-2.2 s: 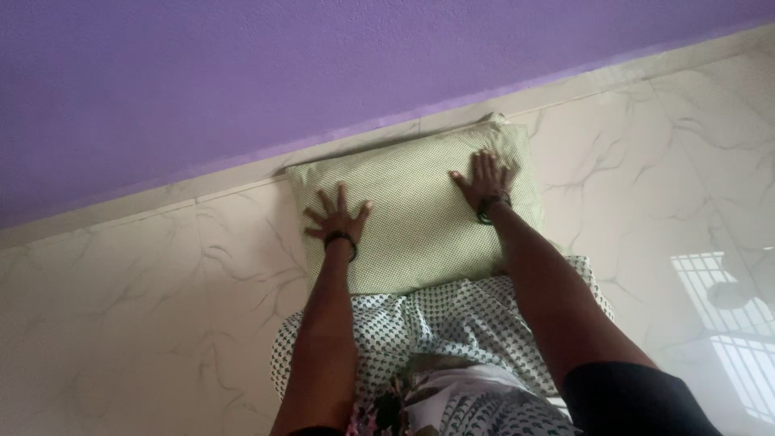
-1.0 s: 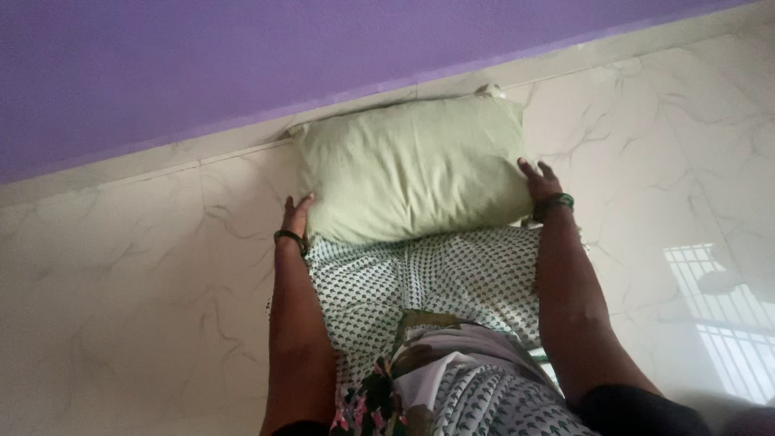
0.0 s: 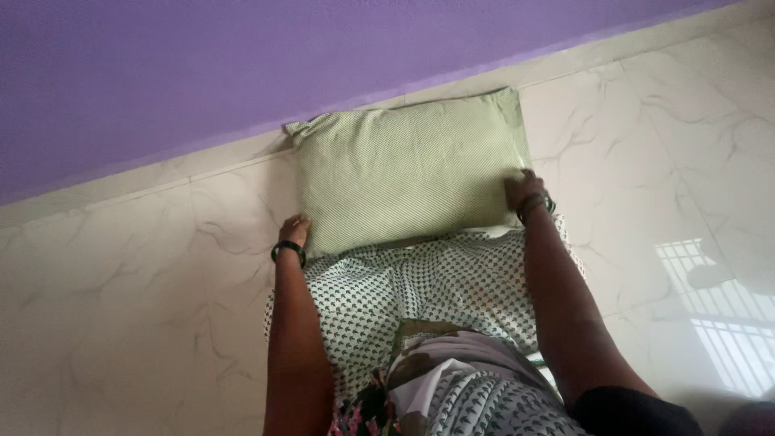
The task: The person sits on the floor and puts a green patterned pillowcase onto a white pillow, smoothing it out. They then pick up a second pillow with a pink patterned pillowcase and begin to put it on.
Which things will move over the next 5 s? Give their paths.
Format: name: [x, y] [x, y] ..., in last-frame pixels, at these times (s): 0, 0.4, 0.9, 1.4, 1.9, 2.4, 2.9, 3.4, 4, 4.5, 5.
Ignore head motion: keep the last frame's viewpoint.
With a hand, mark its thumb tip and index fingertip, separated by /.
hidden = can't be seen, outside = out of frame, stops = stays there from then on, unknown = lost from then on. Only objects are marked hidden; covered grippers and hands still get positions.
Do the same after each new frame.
pillow in green patterned pillowcase: [409, 173] [410, 176] [412, 173] [406, 188] [423, 188] stops
left hand: [308, 207]/[302, 212] [306, 213]/[302, 231] [309, 197]/[310, 222] [303, 225]/[299, 239] [397, 207]/[382, 184] [390, 166]/[359, 148] [324, 196]/[295, 201] [386, 204]/[363, 184] [383, 207]/[359, 188] [383, 208]/[351, 202] [332, 206]/[301, 224]
right hand: [511, 174]/[515, 175] [516, 181]/[530, 189] [508, 178]/[530, 184] [505, 188]/[532, 182] [437, 205]/[443, 175] [437, 209]/[443, 180] [432, 210]/[440, 181] [391, 183]/[393, 154] [503, 160]/[531, 159] [407, 211]/[424, 186] [497, 203]/[499, 172]

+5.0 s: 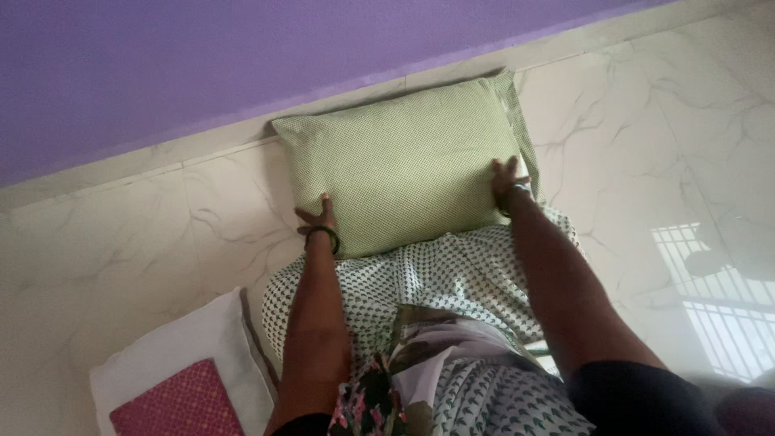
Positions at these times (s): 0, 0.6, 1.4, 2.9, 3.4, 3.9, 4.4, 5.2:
left hand: [325, 192]/[293, 211] [283, 195]/[306, 215] [257, 163]/[259, 161] [325, 195]/[290, 182] [389, 236]/[347, 186] [371, 207]/[327, 183] [306, 182]/[278, 168] [306, 196]/[309, 220]
right hand: [490, 193]/[493, 161] [534, 156]/[532, 173] [589, 92]/[582, 79] [500, 153]/[522, 145] [386, 187]/[389, 151] [498, 164]/[529, 165] [523, 157]/[534, 139] [508, 168]/[520, 182]

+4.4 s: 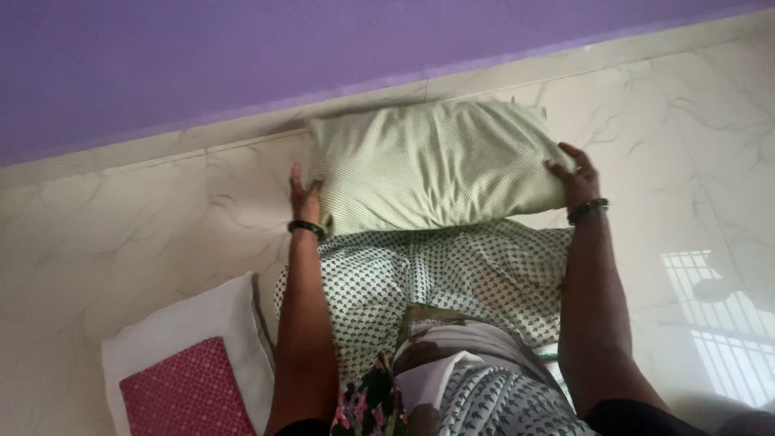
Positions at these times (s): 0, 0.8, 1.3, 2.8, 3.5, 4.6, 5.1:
left hand: [324, 176]/[296, 161] [322, 189]/[323, 214] [298, 181]/[300, 200] [315, 193]/[309, 214] [323, 196]/[301, 203] [392, 143]/[364, 120] [385, 146]/[358, 122]
right hand: [547, 163]/[559, 145] [528, 174]/[540, 188] [546, 158]/[564, 172] [513, 164]/[546, 174] [552, 167]/[565, 164] [396, 170]/[405, 136] [519, 151]/[553, 141]

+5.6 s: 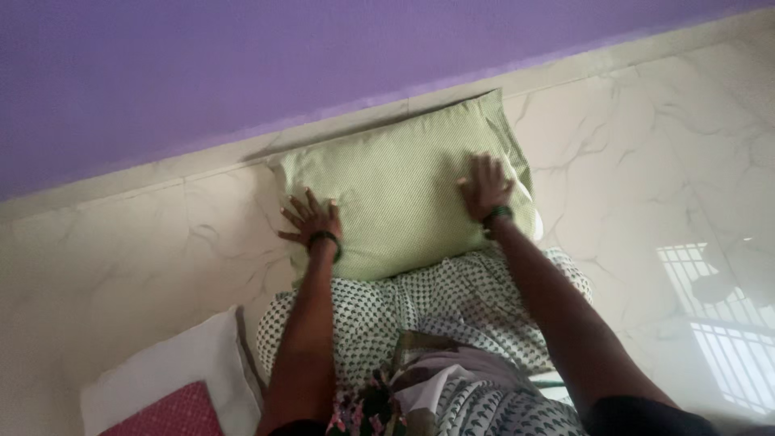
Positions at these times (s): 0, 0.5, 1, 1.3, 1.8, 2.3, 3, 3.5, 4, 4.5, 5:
pillow in green patterned pillowcase: [403, 194] [403, 194] [403, 194] [400, 189] [403, 191] [412, 188] [417, 180] [403, 186] [402, 201] [406, 214] [406, 214]
left hand: [335, 200]/[305, 189] [385, 218]/[353, 202] [379, 215]/[348, 198] [293, 232]/[284, 250] [276, 211]/[262, 201] [313, 201]/[297, 195] [307, 211]/[322, 238] [281, 220]/[289, 239] [305, 235]/[284, 238] [385, 208]/[372, 181] [397, 217]/[396, 186]
right hand: [459, 181]/[477, 155] [430, 197]/[453, 175] [493, 188]/[525, 188] [527, 207]/[530, 238] [542, 160]/[542, 158] [525, 143]/[523, 146] [546, 203]/[547, 224] [555, 192]/[550, 207] [515, 195]/[535, 195] [381, 214]/[383, 185] [405, 202]/[413, 172]

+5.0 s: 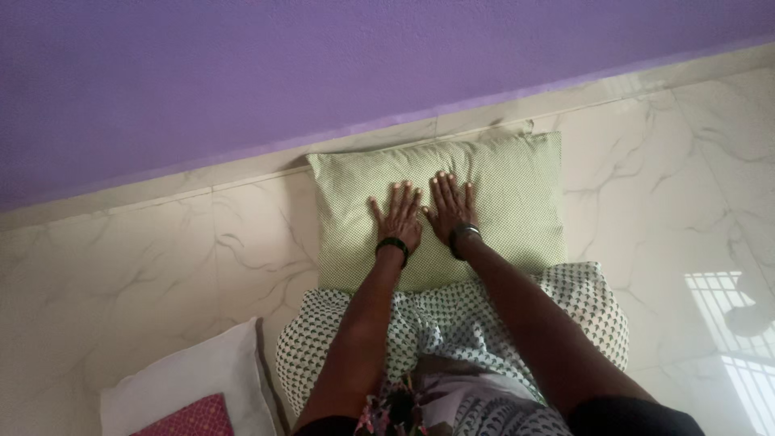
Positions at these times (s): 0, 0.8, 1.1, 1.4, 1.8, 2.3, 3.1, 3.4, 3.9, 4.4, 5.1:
pillow in green patterned pillowcase: [441, 212] [441, 212] [441, 212] [441, 212] [441, 212] [441, 212] [441, 212] [436, 203] [600, 206] [704, 241] [696, 251]
white pillow: [194, 390] [194, 390] [194, 390] [194, 390] [194, 390] [194, 390] [194, 390] [194, 390] [192, 377] [194, 379] [243, 266]
pink patterned pillowcase: [191, 420] [191, 420] [191, 420] [191, 420] [191, 420] [191, 420] [191, 420] [191, 420] [195, 401] [203, 403] [230, 254]
left hand: [417, 221]/[417, 191] [439, 220]/[434, 195] [439, 219]/[432, 194] [437, 229]/[423, 203] [433, 233]/[420, 205] [432, 233]/[420, 208] [371, 241]/[356, 219] [244, 315]/[198, 307] [263, 354]/[203, 338] [247, 363]/[190, 344] [298, 233]/[291, 200]
right hand: [425, 207]/[434, 178] [442, 218]/[448, 191] [440, 219]/[446, 191] [437, 227]/[443, 199] [434, 228]/[442, 200] [434, 229]/[442, 200] [407, 280]/[393, 231] [435, 245]/[420, 209] [581, 230]/[575, 203] [673, 243]/[716, 246] [656, 311]/[691, 270]

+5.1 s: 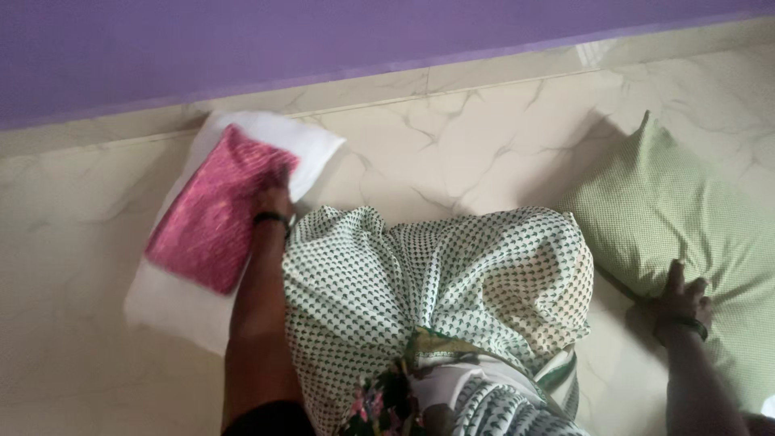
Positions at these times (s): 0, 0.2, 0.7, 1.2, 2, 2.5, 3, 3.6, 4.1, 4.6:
pillow in green patterned pillowcase: [688, 242] [684, 241] [668, 240] [719, 359] stops
white pillow: [228, 224] [237, 214] [256, 206] [438, 174] [459, 165] stops
pink patterned pillowcase: [218, 208] [232, 197] [255, 184] [450, 146] [468, 160] [460, 160] [442, 176] [431, 177] [388, 174] [389, 134]
left hand: [286, 195]/[282, 160] [314, 191]/[301, 151] [313, 168]/[315, 158] [470, 190]/[497, 169] [386, 176]/[380, 165] [387, 163]/[384, 163] [398, 211]/[398, 209] [365, 220]/[361, 223] [320, 165]/[318, 162] [212, 91]/[218, 85]
right hand: [636, 298]/[675, 261] [638, 291]/[675, 260] [604, 227]/[622, 208] [512, 199]/[534, 167] [531, 172]/[554, 165] [471, 189]/[469, 183] [485, 171]/[494, 151] [467, 174]/[486, 132] [441, 176]/[447, 154] [562, 49]/[556, 42]

